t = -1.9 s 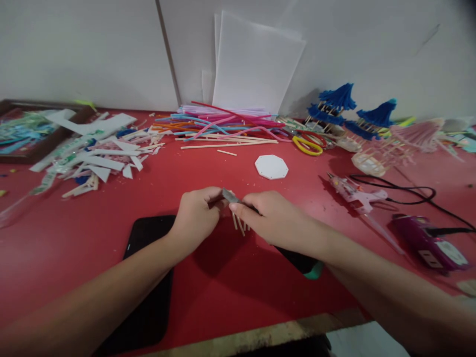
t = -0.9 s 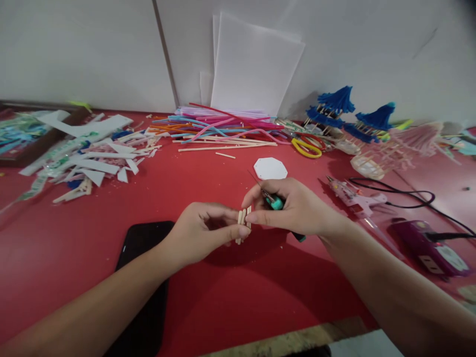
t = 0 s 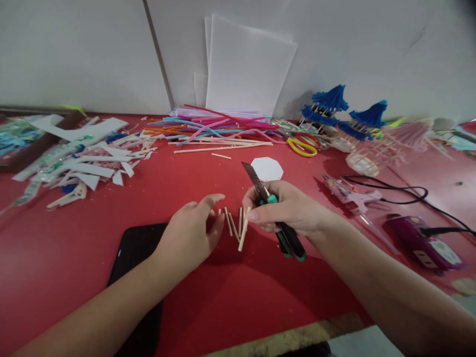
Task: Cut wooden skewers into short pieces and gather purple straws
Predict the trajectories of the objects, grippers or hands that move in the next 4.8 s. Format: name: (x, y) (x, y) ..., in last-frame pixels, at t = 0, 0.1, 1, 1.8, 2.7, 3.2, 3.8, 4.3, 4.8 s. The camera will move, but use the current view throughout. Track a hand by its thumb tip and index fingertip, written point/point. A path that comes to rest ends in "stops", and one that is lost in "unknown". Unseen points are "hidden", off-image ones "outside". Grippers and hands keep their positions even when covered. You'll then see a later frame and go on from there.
black and green utility knife: (277, 214) (276, 214) (277, 211) (278, 182) (247, 219) (247, 218) (248, 218) (249, 221) (253, 215)
short wooden skewer piece: (219, 212) (219, 211) (218, 198) (212, 207) (225, 205) hidden hidden (225, 210) hidden
left hand: (224, 214)/(224, 198) (224, 211)/(225, 199) (219, 196)/(222, 206) (215, 191)/(215, 193) (230, 214)/(222, 212) (231, 209)/(224, 213) (225, 205)/(219, 213) (227, 213)/(221, 220) (226, 203)/(223, 214)
right hand: (247, 219)/(249, 213) (244, 217)/(247, 213) (255, 172)/(247, 186) (258, 178)/(266, 183) (228, 224)/(240, 225) (230, 221)/(242, 224) (228, 221)/(241, 226) (230, 225)/(243, 228) (234, 220)/(248, 218)

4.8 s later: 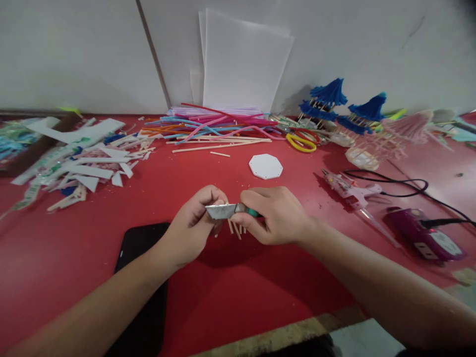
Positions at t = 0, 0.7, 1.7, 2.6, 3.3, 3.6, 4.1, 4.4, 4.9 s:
black and green utility knife: (253, 212) (250, 199) (247, 214) (246, 215) (247, 215) (246, 217) (253, 215) (299, 166) (246, 216)
left hand: (226, 201)/(222, 213) (222, 197)/(219, 206) (227, 206)/(223, 211) (226, 207)/(224, 211) (227, 207)/(225, 212) (225, 212)/(224, 217) (221, 218)/(227, 217) (217, 205)/(219, 221) (219, 203)/(224, 211)
right hand: (234, 218)/(248, 215) (232, 202)/(244, 206) (226, 215)/(236, 220) (225, 217)/(239, 223) (227, 217)/(239, 223) (226, 220)/(240, 225) (229, 222)/(245, 223) (278, 164)/(289, 179) (226, 217)/(241, 223)

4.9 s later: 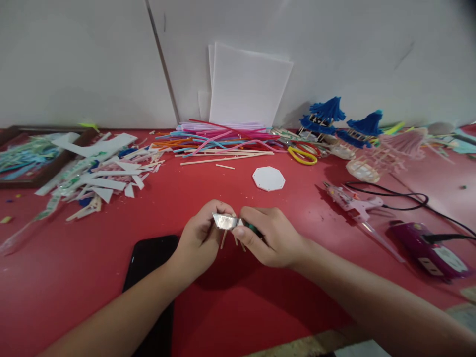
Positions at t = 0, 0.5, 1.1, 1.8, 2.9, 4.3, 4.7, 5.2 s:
black and green utility knife: (253, 229) (254, 228) (258, 227) (256, 229) (255, 231) (255, 232) (258, 229) (266, 218)
right hand: (234, 230)/(247, 236) (236, 229)/(245, 235) (239, 234)/(250, 237) (239, 231)/(251, 236) (237, 233)/(248, 238) (237, 234)/(249, 238) (236, 233)/(249, 238) (249, 216)/(263, 225)

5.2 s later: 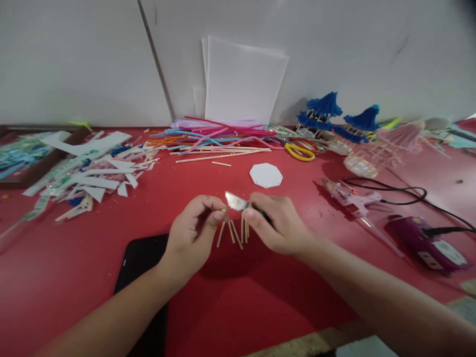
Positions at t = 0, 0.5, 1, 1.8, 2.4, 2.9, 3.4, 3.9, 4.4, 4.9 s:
black and green utility knife: (261, 213) (250, 229) (251, 228) (250, 228) (293, 175) (275, 205) (291, 213) stops
short wooden skewer piece: (225, 210) hidden hidden hidden (227, 217) (218, 208) (211, 208) (213, 212) (227, 218) (224, 217)
short wooden skewer piece: (221, 234) (221, 234) (221, 234) (221, 234) (221, 234) (221, 234) (221, 234) (221, 228) (231, 220) (227, 217)
left hand: (222, 210)/(224, 214) (223, 218)/(231, 222) (225, 217)/(232, 222) (223, 220)/(228, 226) (220, 215)/(223, 224) (216, 203)/(223, 202) (208, 194)/(205, 191) (212, 197)/(206, 193) (224, 216)/(226, 215) (222, 216)/(223, 205)
right hand: (244, 212)/(260, 221) (232, 231)/(245, 234) (232, 231)/(244, 235) (233, 232)/(245, 237) (286, 168)/(294, 187) (266, 207)/(267, 202) (228, 234)/(221, 224) (232, 225)/(224, 230) (229, 222)/(228, 226) (227, 220)/(229, 228)

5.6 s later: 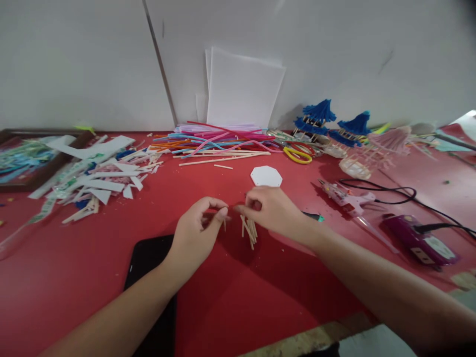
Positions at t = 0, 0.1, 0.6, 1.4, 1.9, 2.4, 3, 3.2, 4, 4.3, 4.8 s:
black and green utility knife: (301, 214) (301, 214) (301, 214) (301, 214) (301, 214) (301, 214) (301, 214) (301, 214) (276, 208) (280, 209) (257, 217)
short wooden skewer piece: (225, 222) (226, 224) (230, 229) (235, 237) stops
short wooden skewer piece: (223, 167) (223, 167) (217, 174) (224, 210) (217, 199) (226, 209) (229, 211) (229, 212) (220, 207) (220, 200) hidden
short wooden skewer piece: hidden hidden hidden hidden (228, 200) (228, 208) (230, 211) (231, 212) (259, 222) stops
left hand: (227, 211)/(225, 209) (229, 213)/(228, 213) (237, 226)/(234, 210) (227, 214)/(228, 212) (221, 204)/(219, 201) (226, 214)/(228, 211) (227, 215)/(229, 216) (227, 214)/(230, 216) (224, 202)/(220, 203) (223, 203)/(221, 206) (223, 212)/(228, 209)
right hand: (238, 207)/(251, 211) (239, 185)/(243, 186) (226, 175)/(224, 177) (248, 227)/(255, 231) (231, 207)/(228, 205) (232, 212)/(227, 215) (235, 215)/(234, 224) (235, 216)/(235, 225) (265, 218)/(271, 216) (284, 214)/(283, 209) (239, 222)/(253, 225)

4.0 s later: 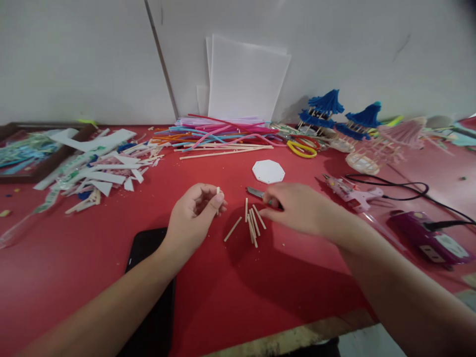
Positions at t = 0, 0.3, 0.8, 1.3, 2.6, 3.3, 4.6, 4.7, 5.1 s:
black and green utility knife: (277, 202) (281, 204) (255, 210) (256, 212) (257, 212) (265, 196) (305, 193) stops
pink hot glue gun: (355, 195) (355, 195) (355, 195) (355, 195) (355, 195) (355, 195) (355, 195) (355, 195) (416, 133)
short wooden skewer piece: (218, 199) (218, 193) hidden hidden hidden (222, 205) hidden hidden (217, 214)
left hand: (222, 195)/(218, 196) (221, 196)/(219, 199) (222, 205)/(226, 202) (219, 208)/(227, 204) (221, 209)/(228, 208) (220, 201)/(226, 205) (235, 212)/(233, 198) (243, 199)/(238, 186) (273, 174)/(259, 151)
right hand: (265, 212)/(271, 211) (284, 209)/(284, 204) (237, 215)/(252, 218) (234, 216)/(254, 217) (237, 214)/(254, 217) (247, 196)/(261, 198) (372, 190)/(352, 187) (374, 190)/(354, 181) (388, 151)/(390, 152)

